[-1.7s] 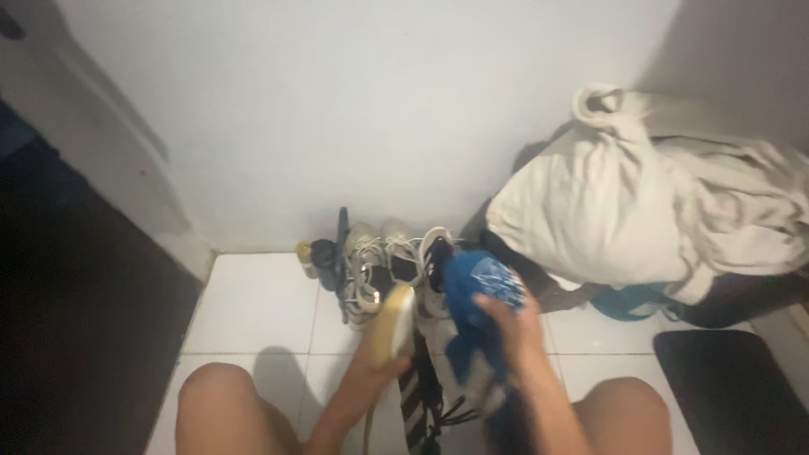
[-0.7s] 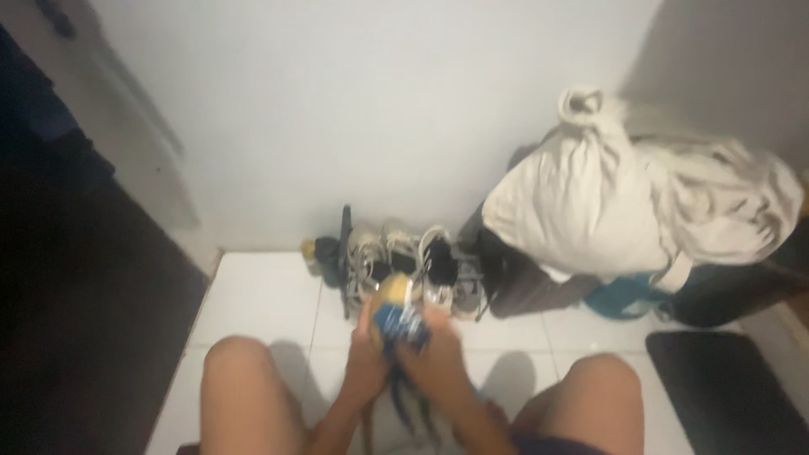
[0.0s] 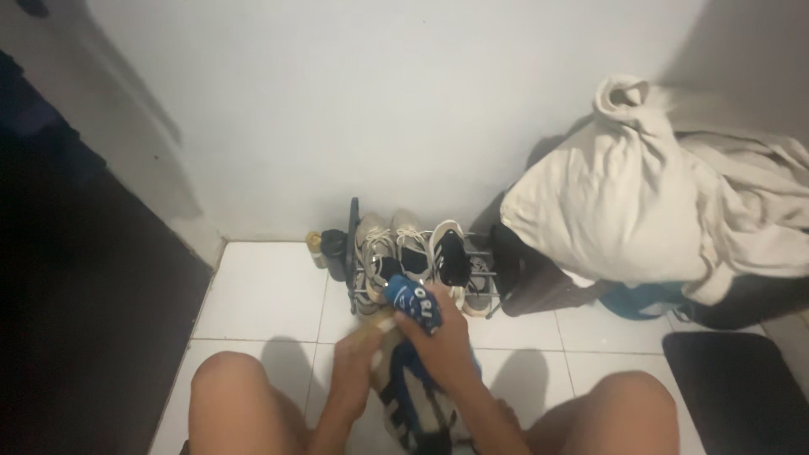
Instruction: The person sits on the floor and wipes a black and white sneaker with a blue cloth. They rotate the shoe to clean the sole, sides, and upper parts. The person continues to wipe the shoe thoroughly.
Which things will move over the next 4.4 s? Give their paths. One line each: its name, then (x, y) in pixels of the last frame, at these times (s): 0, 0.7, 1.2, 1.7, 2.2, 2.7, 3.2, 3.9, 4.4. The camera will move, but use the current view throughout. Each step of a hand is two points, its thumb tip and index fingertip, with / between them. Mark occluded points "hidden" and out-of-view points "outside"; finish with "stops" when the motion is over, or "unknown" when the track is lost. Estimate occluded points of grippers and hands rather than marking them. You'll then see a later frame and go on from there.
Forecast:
black and white striped sneaker: (407, 389) (389, 365) (379, 329) (385, 351) (374, 326) (382, 326) (350, 324) (388, 339) (379, 332)
blue cloth: (415, 310) (434, 310) (469, 369) (479, 360) (447, 356) (422, 350) (452, 360) (489, 314) (435, 377)
left hand: (376, 331)/(387, 318) (316, 301)/(346, 293) (281, 307)/(313, 288) (313, 319)/(304, 309) (310, 304)/(296, 299) (338, 312)/(321, 301) (285, 310)/(278, 304) (311, 326)/(306, 322) (305, 318)/(295, 311)
right hand: (403, 316)/(417, 291) (400, 324)/(402, 296) (445, 379)/(472, 325) (463, 350)/(477, 335) (448, 387)/(452, 348) (418, 370)/(421, 329) (495, 305)/(503, 277) (442, 324)/(457, 319) (454, 347)/(469, 343)

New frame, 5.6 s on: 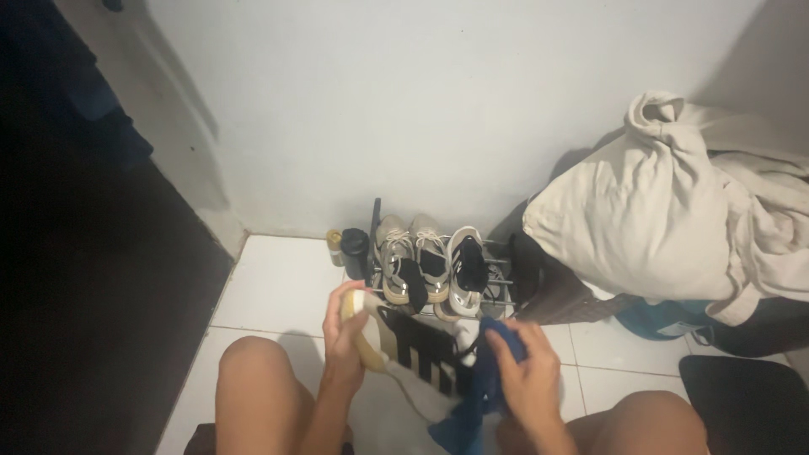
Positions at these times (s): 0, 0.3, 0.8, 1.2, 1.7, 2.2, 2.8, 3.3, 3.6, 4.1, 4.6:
black and white striped sneaker: (411, 354) (400, 367) (420, 373) (425, 382) (423, 380) (415, 360) (426, 349) (432, 361) (427, 368) (422, 378) (411, 364)
blue cloth: (483, 379) (483, 381) (468, 363) (488, 320) (434, 336) (459, 308) (465, 352) (482, 361) (464, 379) (456, 390) (496, 403)
left hand: (363, 314)/(360, 283) (395, 340)/(396, 290) (386, 352)/(395, 302) (402, 331)/(411, 307) (382, 325)/(399, 298) (418, 333)/(409, 295) (444, 358)/(427, 301) (449, 374)/(433, 316) (443, 365)/(429, 318) (398, 331)/(408, 306) (385, 328)/(404, 305)
right hand: (494, 337)/(501, 328) (394, 323)/(401, 306) (459, 300)/(465, 291) (448, 320)/(457, 302) (421, 333)/(425, 314) (475, 291)/(482, 276) (455, 328)/(458, 310) (476, 340)/(481, 323) (448, 348)/(456, 324) (436, 368)/(440, 349) (412, 373)/(418, 347)

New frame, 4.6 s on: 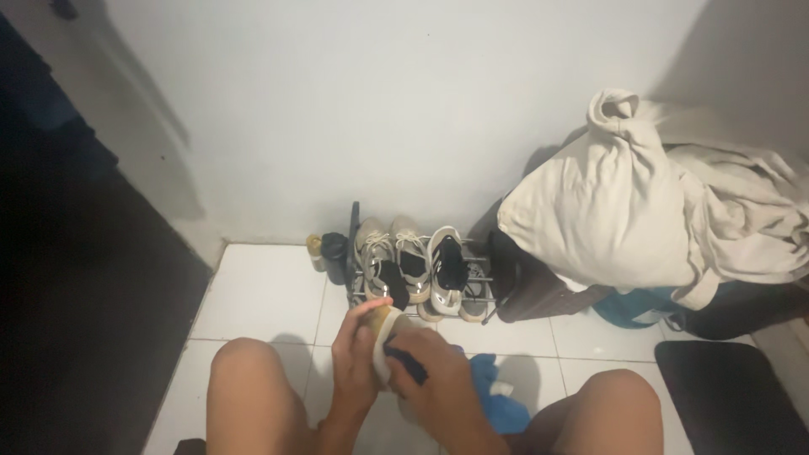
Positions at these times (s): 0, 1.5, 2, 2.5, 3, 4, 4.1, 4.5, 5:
black and white striped sneaker: (392, 360) (414, 396) (406, 396) (423, 389) (405, 382) (424, 388) stops
blue cloth: (474, 389) (459, 366) (449, 367) (467, 345) (450, 378) (462, 353) (462, 358) (455, 332) (462, 343)
left hand: (365, 326)/(382, 304) (377, 336)/(400, 313) (363, 316)/(393, 310) (421, 294)/(422, 303) (378, 297)/(382, 317) (423, 303)/(425, 314) (418, 296)/(417, 315) (421, 296)/(423, 305) (423, 298)/(428, 306)
right hand: (393, 368)/(397, 343) (452, 323)/(453, 307) (437, 360)/(437, 349) (451, 312)/(459, 299) (441, 367)/(444, 350) (440, 317)/(441, 303) (451, 338)/(448, 319) (441, 316)/(439, 300) (447, 319)/(447, 303)

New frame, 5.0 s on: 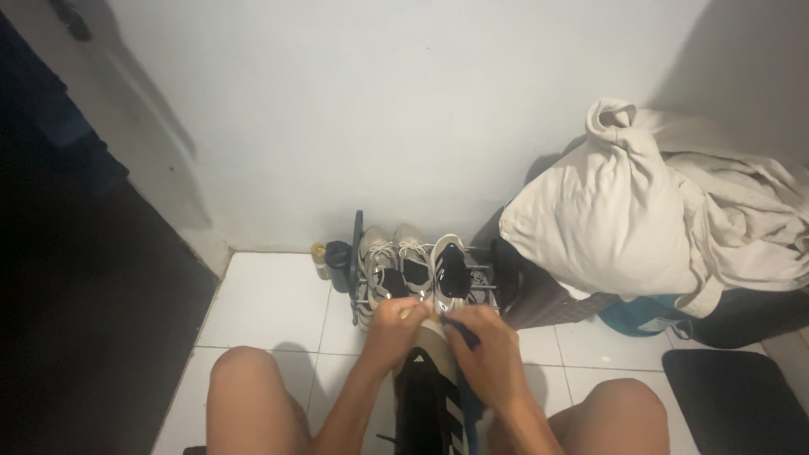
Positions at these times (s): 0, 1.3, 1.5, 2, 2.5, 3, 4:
black and white striped sneaker: (427, 392) (416, 404) (414, 401) (423, 405) (426, 406) (432, 408) (436, 409)
blue cloth: (465, 354) (455, 357) (466, 381) (470, 372) (470, 374) (473, 358) (474, 349)
left hand: (427, 307)/(432, 315) (404, 306)/(404, 326) (396, 299)/(397, 320) (417, 306)/(419, 318) (426, 308)/(430, 314) (438, 311)/(441, 313) (453, 313)/(452, 319)
right hand: (451, 329)/(451, 313) (443, 346)/(448, 330) (450, 376)/(455, 360) (454, 361)/(455, 343) (459, 361)/(458, 344) (464, 346)/(463, 333) (466, 344)/(468, 326)

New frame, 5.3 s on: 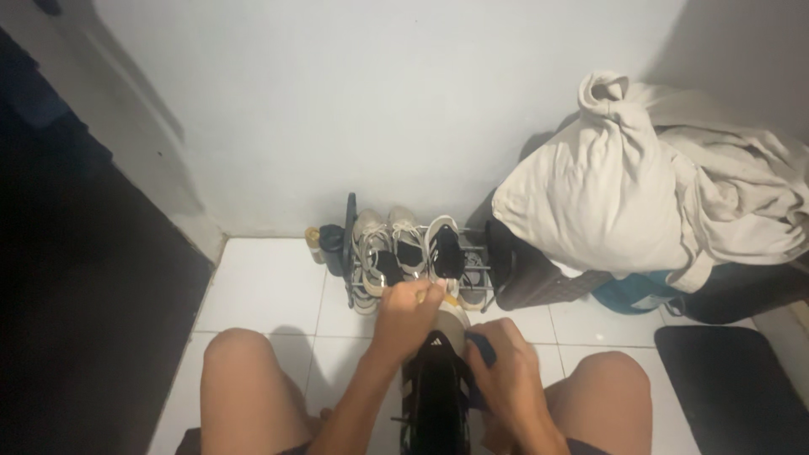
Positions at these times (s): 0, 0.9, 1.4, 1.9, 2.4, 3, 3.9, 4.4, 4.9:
black and white striped sneaker: (436, 382) (442, 372) (440, 374) (433, 369) (425, 375) (399, 377) (415, 372) (417, 375) (432, 377)
blue cloth: (479, 354) (481, 338) (490, 346) (481, 355) (507, 357) (446, 377) (458, 357) (471, 349) (468, 331)
left hand: (440, 283)/(435, 299) (439, 286)/(438, 285) (431, 291)/(430, 279) (419, 280)/(418, 287) (406, 273)/(415, 288) (406, 275)/(406, 295) (385, 271)/(395, 289) (393, 272)/(403, 294) (419, 271)/(418, 294)
right hand: (470, 345)/(473, 330) (465, 329)/(474, 312) (475, 335)/(482, 319) (470, 336)/(473, 320) (460, 354)/(466, 338) (434, 357)/(440, 345) (446, 343)/(453, 331) (454, 341)/(459, 321) (463, 325)/(471, 302)

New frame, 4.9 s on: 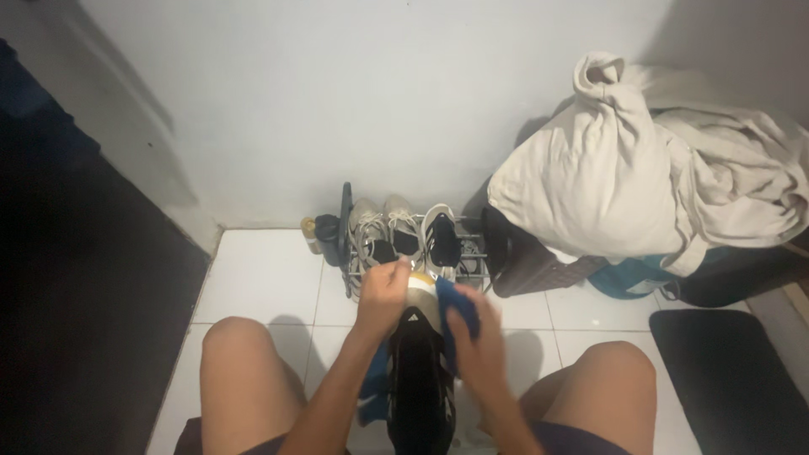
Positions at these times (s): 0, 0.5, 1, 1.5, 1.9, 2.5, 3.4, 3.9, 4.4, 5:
black and white striped sneaker: (421, 364) (430, 369) (420, 367) (420, 368) (416, 369) (397, 377) stops
blue cloth: (456, 316) (455, 280) (446, 283) (457, 297) (451, 332) (434, 316) (439, 377) (446, 329) (441, 319) (439, 314)
left hand: (405, 258)/(405, 281) (418, 265)/(419, 283) (401, 255)/(408, 274) (424, 264)/(411, 278) (409, 262)/(399, 272) (376, 275)/(376, 283) (368, 275)/(368, 288) (377, 283)/(377, 293) (370, 284)/(378, 293) (369, 277)/(373, 291)
right hand: (451, 310)/(459, 287) (445, 277)/(461, 252) (442, 280)/(456, 262) (453, 294)/(467, 278) (451, 323)/(460, 317) (434, 313)/(442, 305) (437, 383)/(449, 366) (448, 334)/(456, 323) (448, 311)/(455, 302) (431, 327)/(446, 312)

